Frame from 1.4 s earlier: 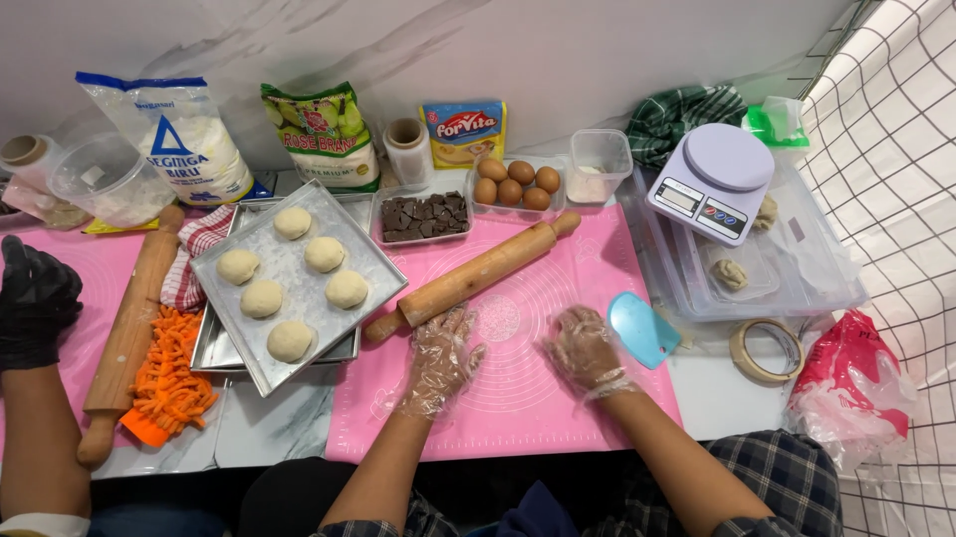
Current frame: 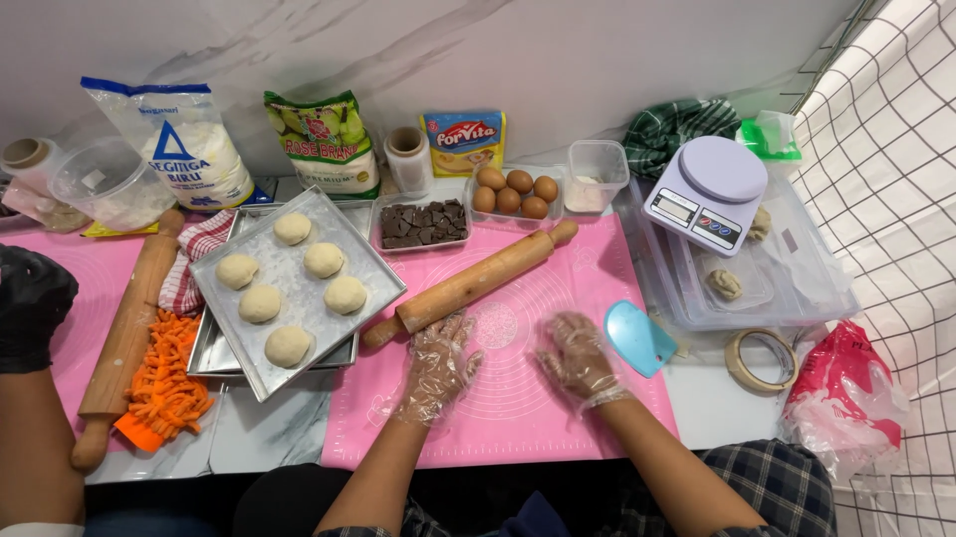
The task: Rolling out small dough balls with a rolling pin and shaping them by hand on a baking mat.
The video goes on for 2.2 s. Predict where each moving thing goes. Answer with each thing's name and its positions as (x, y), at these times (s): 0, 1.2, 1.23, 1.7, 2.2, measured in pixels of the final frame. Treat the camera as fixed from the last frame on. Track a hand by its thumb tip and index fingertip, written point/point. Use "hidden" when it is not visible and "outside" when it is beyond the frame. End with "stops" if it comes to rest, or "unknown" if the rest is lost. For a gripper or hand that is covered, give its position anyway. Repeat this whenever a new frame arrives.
left hand: (433, 326)/(453, 302) (432, 326)/(454, 303) (432, 326)/(454, 303) (431, 326)/(454, 303) (477, 346)/(472, 313)
right hand: (529, 364)/(536, 340) (519, 384)/(522, 355) (524, 384)/(529, 354) (534, 344)/(546, 319) (526, 360)/(528, 334)

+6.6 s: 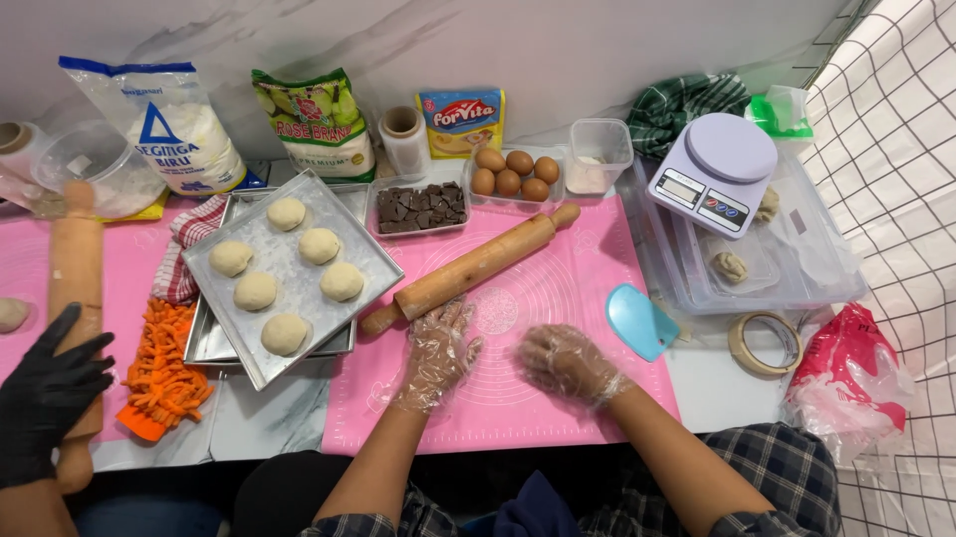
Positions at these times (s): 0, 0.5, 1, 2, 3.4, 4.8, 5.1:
left hand: (447, 316)/(464, 295) (429, 315)/(454, 291) (494, 364)/(474, 302) (497, 360)/(489, 308) (480, 321)/(491, 311) (500, 354)/(496, 307) (490, 367)/(484, 305)
right hand: (523, 362)/(515, 345) (546, 322)/(546, 306) (518, 340)/(509, 320) (529, 364)/(537, 301) (566, 350)/(557, 307) (564, 350)/(554, 297) (518, 380)/(514, 320)

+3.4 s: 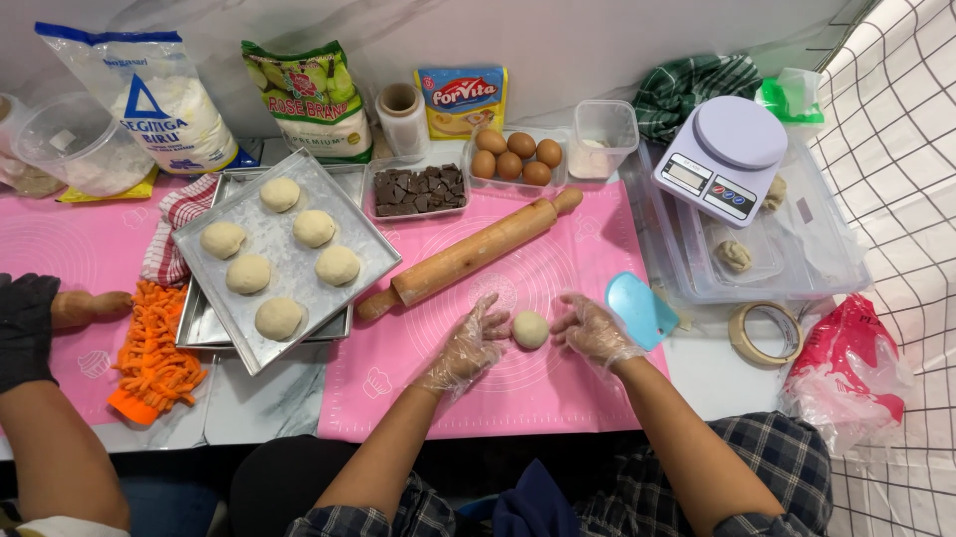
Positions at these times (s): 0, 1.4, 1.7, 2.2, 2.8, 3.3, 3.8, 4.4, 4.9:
left hand: (481, 308)/(491, 298) (501, 341)/(497, 294) (490, 354)/(485, 292) (480, 312)/(484, 294) (480, 306)/(486, 294) (492, 315)/(491, 296) (493, 328)/(490, 293) (501, 360)/(505, 303) (488, 309)/(491, 297)
right hand: (567, 338)/(559, 294) (565, 338)/(556, 284) (519, 368)/(516, 308) (516, 378)/(507, 324) (521, 344)/(533, 290) (515, 350)/(528, 296) stops

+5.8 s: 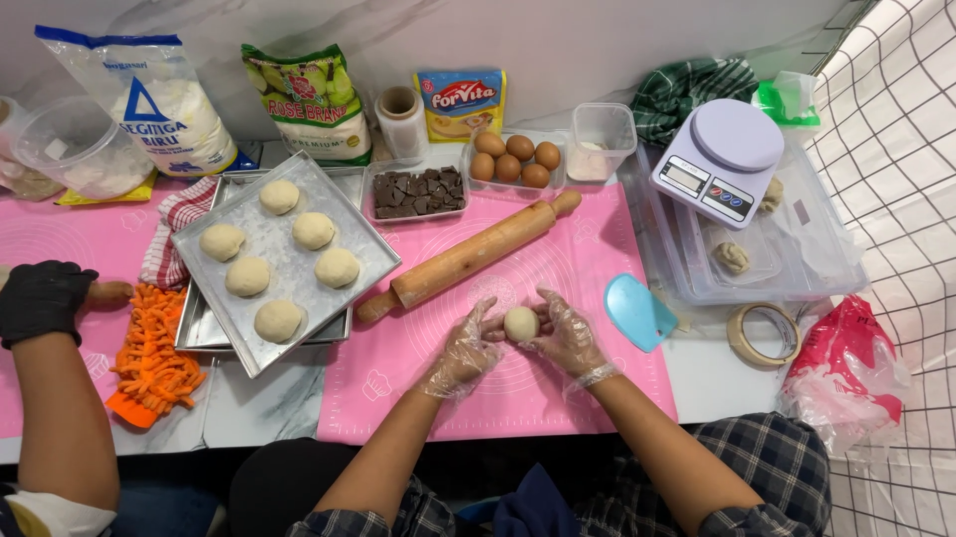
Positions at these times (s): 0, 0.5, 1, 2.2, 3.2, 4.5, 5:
left hand: (501, 337)/(492, 297) (501, 364)/(495, 294) (502, 340)/(494, 296) (486, 299)/(489, 291) (480, 298)/(483, 293) (500, 362)/(498, 294) (496, 363)/(489, 289)
right hand: (521, 349)/(539, 287) (522, 353)/(544, 291) (520, 353)/(539, 293) (518, 356)/(523, 295) (553, 335)/(557, 290) stops

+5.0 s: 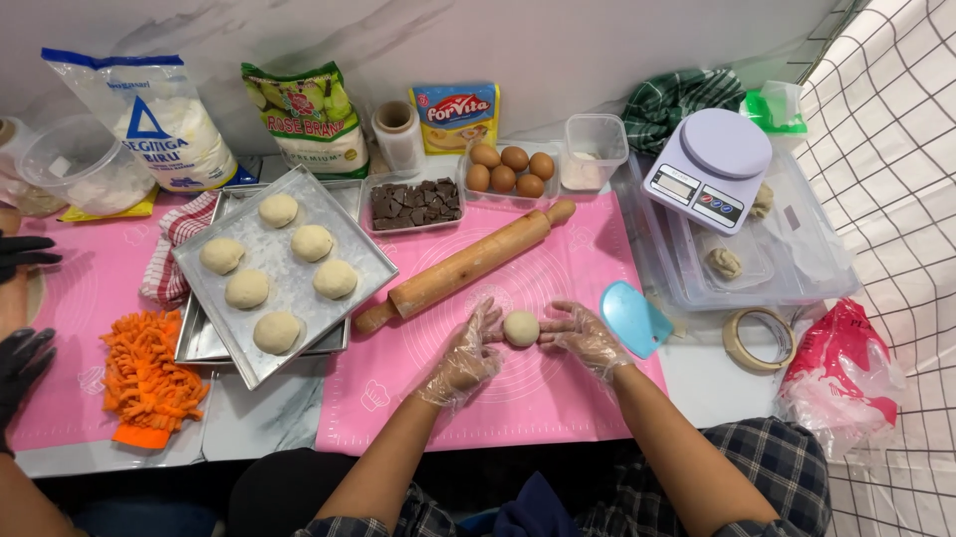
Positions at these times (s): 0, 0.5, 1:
left hand: (494, 371)/(486, 298) (496, 362)/(482, 294) (486, 321)/(488, 303)

